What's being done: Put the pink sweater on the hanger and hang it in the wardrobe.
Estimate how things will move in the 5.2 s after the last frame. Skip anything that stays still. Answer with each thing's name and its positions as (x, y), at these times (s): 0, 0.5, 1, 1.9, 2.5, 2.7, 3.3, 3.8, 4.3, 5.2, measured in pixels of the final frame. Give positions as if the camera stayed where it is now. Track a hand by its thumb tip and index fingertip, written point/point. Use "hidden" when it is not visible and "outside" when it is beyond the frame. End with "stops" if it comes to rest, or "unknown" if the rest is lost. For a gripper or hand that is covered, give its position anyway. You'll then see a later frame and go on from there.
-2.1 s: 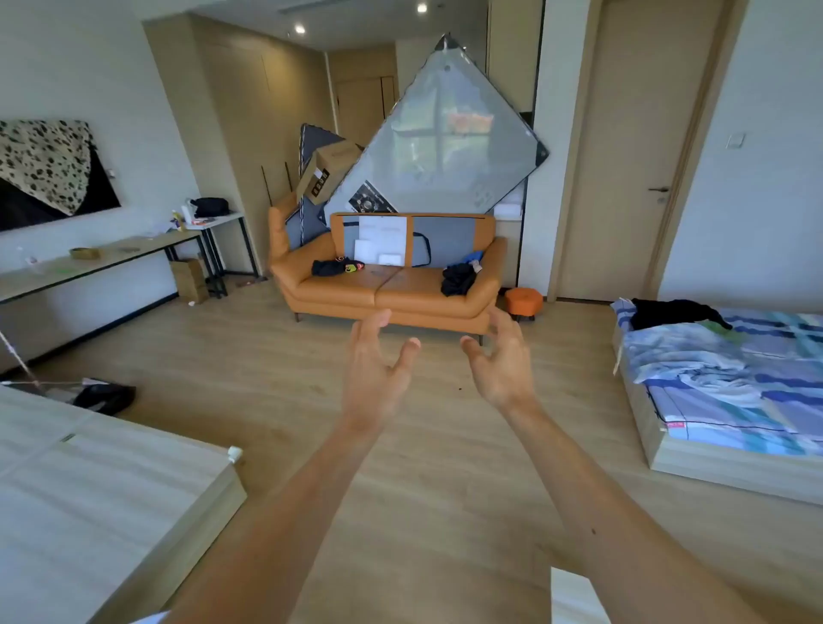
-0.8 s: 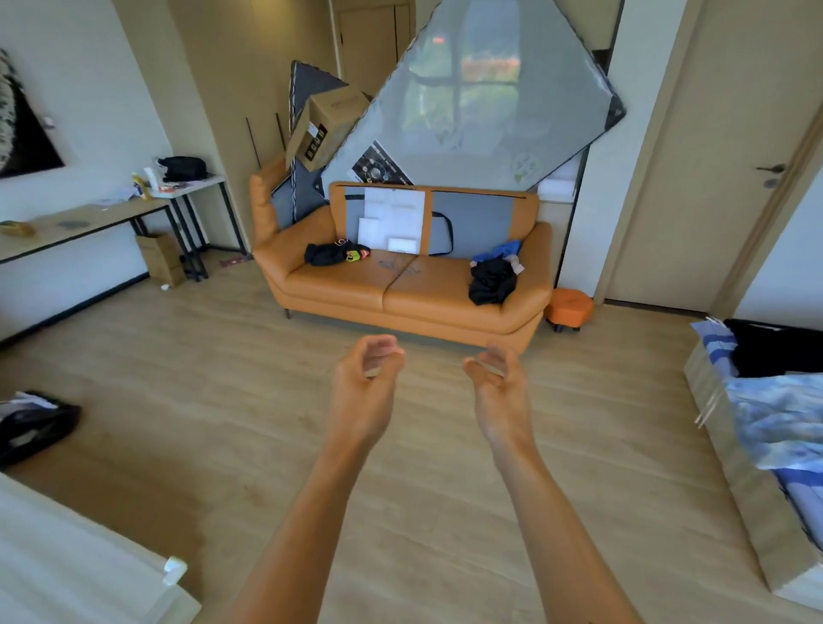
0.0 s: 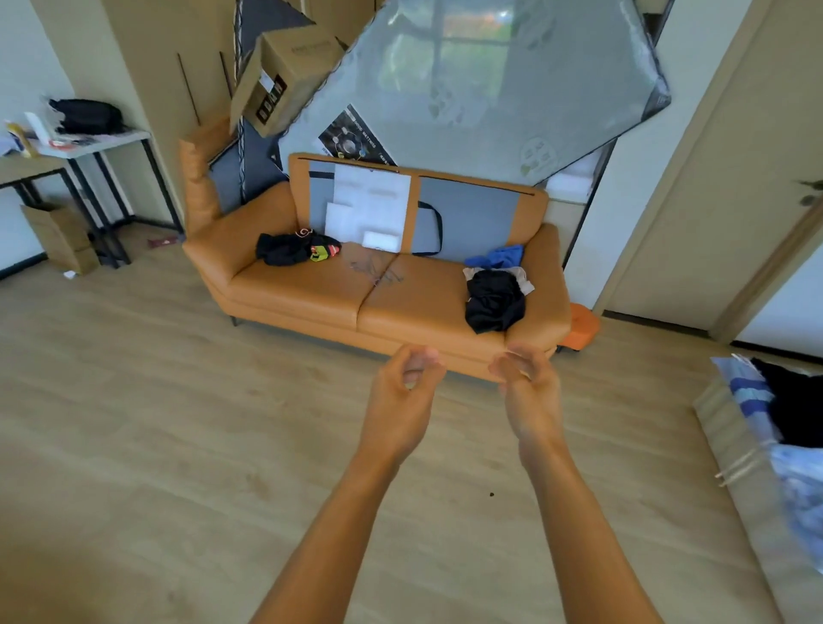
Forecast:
pink and black sweater: (495, 299) (495, 299) (495, 299) (495, 299) (495, 299) (495, 299) (483, 289) (444, 262) (442, 217) (431, 104)
left hand: (441, 360)/(442, 356) (431, 256)/(432, 259) (437, 198)/(439, 203) (449, 184)/(452, 188) (450, 223)/(453, 226) (446, 238)/(449, 239) (442, 260)/(444, 261) (429, 259)/(429, 258) (438, 217)/(442, 210) (421, 105)/(420, 100)
right hand: (496, 356)/(502, 342) (462, 265)/(460, 262) (457, 212)/(455, 215) (455, 201)/(459, 202) (465, 249)/(478, 248) (467, 268)/(481, 262) (467, 279)/(473, 281) (432, 250)/(430, 253) (445, 203)/(443, 212) (447, 97)/(447, 87)

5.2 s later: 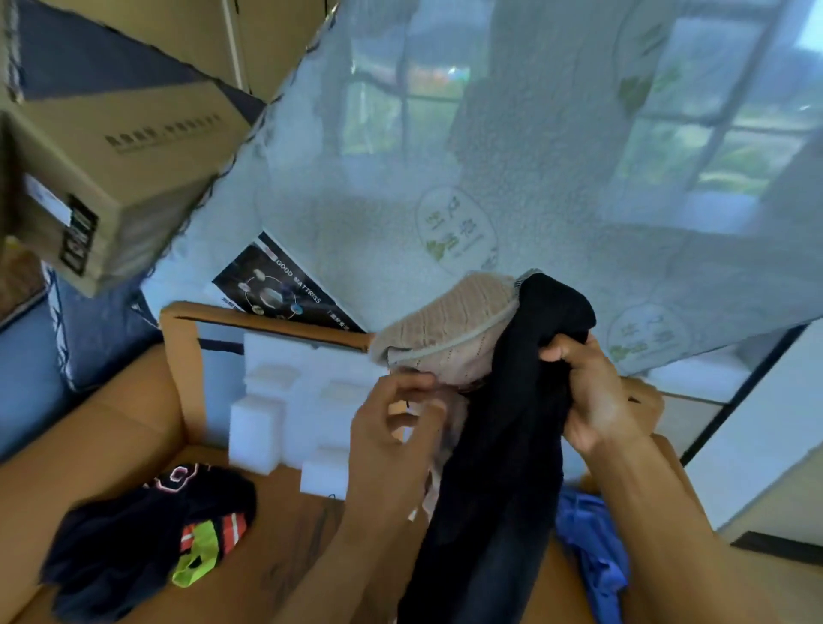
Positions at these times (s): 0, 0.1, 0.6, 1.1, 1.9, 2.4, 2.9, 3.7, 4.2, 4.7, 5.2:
pink and black sweater: (495, 444) (489, 417) (455, 375) (454, 349) (495, 373) (491, 382) (448, 428) (484, 383) (470, 399) (457, 369) (453, 356)
left hand: (441, 401)/(432, 375) (441, 376)/(384, 320) (414, 246)/(439, 231) (453, 235)/(429, 214) (366, 115)/(367, 132) (514, 303)/(532, 263) (468, 227)/(476, 249) (338, 181)/(345, 195) (407, 227)/(406, 236) (502, 235)/(492, 230) (476, 157)/(462, 183)
right hand: (531, 353)/(530, 315) (534, 322)/(537, 280) (536, 303)/(520, 263) (560, 245)/(553, 231) (564, 260)/(574, 215) (527, 249)/(523, 217) (447, 322)/(441, 272) (671, 101)/(643, 103) (593, 122)/(584, 126) (518, 195)/(493, 187) (476, 274)/(546, 241)

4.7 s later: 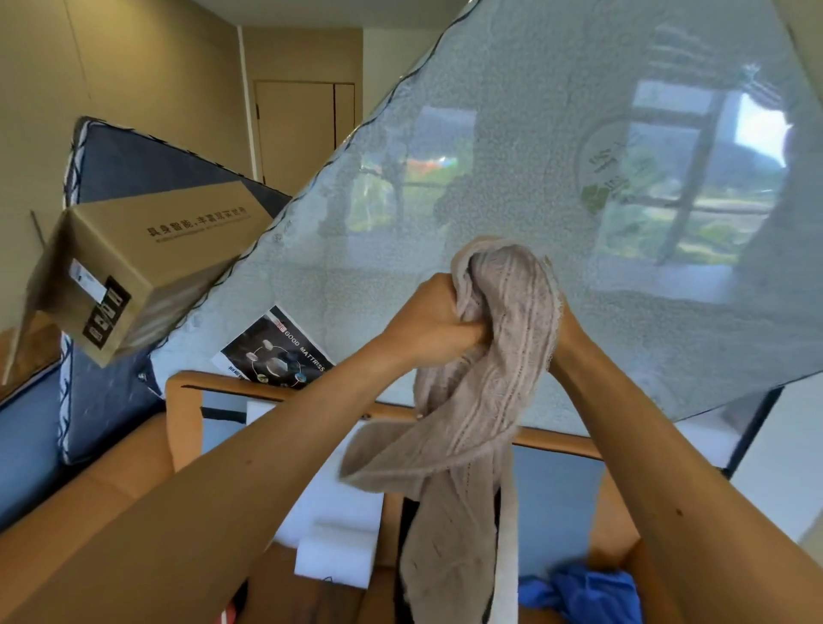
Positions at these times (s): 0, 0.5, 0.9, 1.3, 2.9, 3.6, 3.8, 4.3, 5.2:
pink and black sweater: (463, 431) (453, 420) (423, 430) (434, 452) outside outside outside outside (358, 488)
teal wire hanger: hidden hidden hidden hidden outside outside outside (320, 555) (459, 273)
left hand: (492, 323)/(484, 318) (469, 265)/(459, 284) (389, 259)/(385, 272) (358, 287)/(360, 291) outside outside outside outside (341, 389)/(348, 381)
right hand: (502, 292)/(483, 286) (473, 355)/(525, 330) (514, 386)/(504, 389) (481, 319)/(479, 331) outside outside outside (338, 545)/(326, 552) (481, 271)/(461, 281)

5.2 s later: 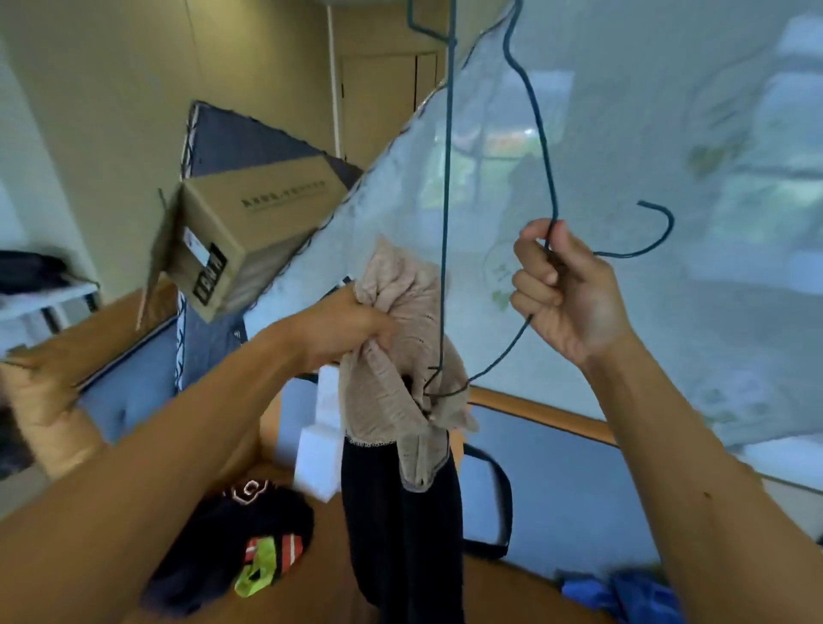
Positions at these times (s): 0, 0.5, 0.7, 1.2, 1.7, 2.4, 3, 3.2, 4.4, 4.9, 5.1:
pink and black sweater: (401, 437) (389, 357) (380, 346) (376, 349) (391, 383) (417, 402) (484, 404) (499, 409) (455, 377) (489, 402) (498, 408)
teal wire hanger: (521, 232) (498, 182) (487, 215) (452, 214) (455, 285) (454, 235) (525, 214) (546, 233) (506, 157) (545, 202) (544, 215)
left hand: (392, 342)/(399, 335) (382, 215)/(416, 185) (370, 204)/(399, 168) (325, 144)/(361, 99) (321, 187)/(341, 152) (349, 225)/(349, 212) (363, 198)/(358, 223) (358, 177)/(353, 216) (379, 148)/(360, 177) (366, 187)/(355, 225) (346, 201)/(342, 247)
right hand: (545, 228)/(520, 237) (534, 184)/(501, 204) (507, 228)/(475, 252) (478, 252)/(465, 285) (468, 301)/(481, 331) (439, 231)/(485, 260) (518, 201)/(528, 244) (527, 229)/(522, 269) (642, 211)/(609, 241) (643, 258)/(645, 296) (640, 268)/(631, 287)

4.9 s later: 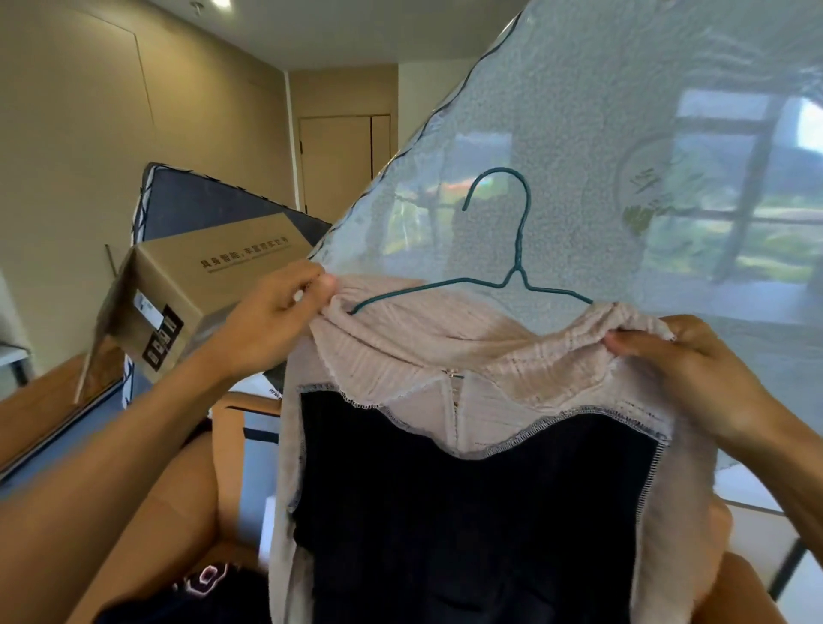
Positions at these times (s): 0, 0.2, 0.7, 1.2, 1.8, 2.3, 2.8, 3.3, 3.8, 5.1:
pink and black sweater: (476, 489) (485, 492) (496, 510) (496, 512) (492, 506) (488, 531) (480, 509) (477, 504) (476, 508) (459, 486)
teal wire hanger: (512, 286) (511, 295) (496, 340) (526, 321) (574, 327) (507, 360) (510, 300) (525, 293) (518, 305) (480, 261)
left hand: (339, 275)/(328, 308) (317, 283)/(314, 326) (364, 306)/(374, 326) (371, 318)/(346, 352) (354, 268)/(355, 312) (412, 287)/(399, 321) (395, 311)/(360, 340) (406, 303)/(374, 322) (399, 315)/(363, 342) (366, 271)/(326, 314)
right hand: (604, 333)/(611, 370) (602, 342)/(597, 360) (591, 383)/(606, 410) (620, 373)/(611, 388) (608, 358)/(625, 393) (535, 362)/(572, 401) (633, 365)/(602, 335) (635, 311)/(642, 302) (627, 319)/(626, 291) (641, 319)/(624, 324)

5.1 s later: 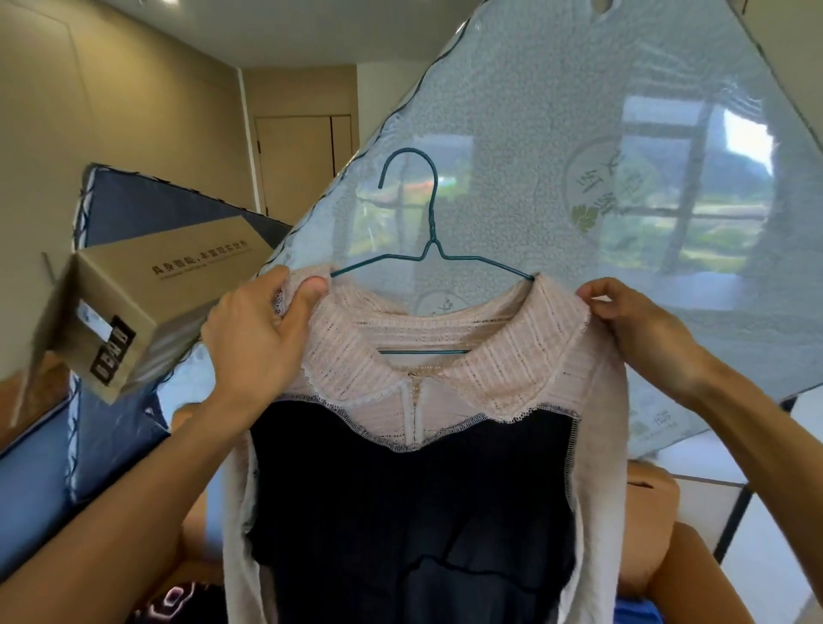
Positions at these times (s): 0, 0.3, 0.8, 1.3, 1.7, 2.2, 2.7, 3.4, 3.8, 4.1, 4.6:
pink and black sweater: (418, 476) (420, 479) (436, 477) (394, 463) (432, 493) (403, 522) outside hidden hidden hidden hidden
teal wire hanger: (431, 260) (432, 260) (432, 254) (431, 222) (439, 234) (320, 259) outside hidden hidden hidden hidden
left hand: (319, 272)/(281, 316) (301, 272)/(276, 319) (289, 318)/(251, 361) (258, 249)/(272, 279) (272, 255)/(266, 301) (132, 323)/(119, 376) outside unknown
right hand: (580, 309)/(565, 314) (564, 296)/(544, 317) (567, 277)/(569, 304) (583, 291)/(582, 300) (559, 284)/(569, 323) (481, 279)/(497, 293) (50, 338)/(63, 408) unknown

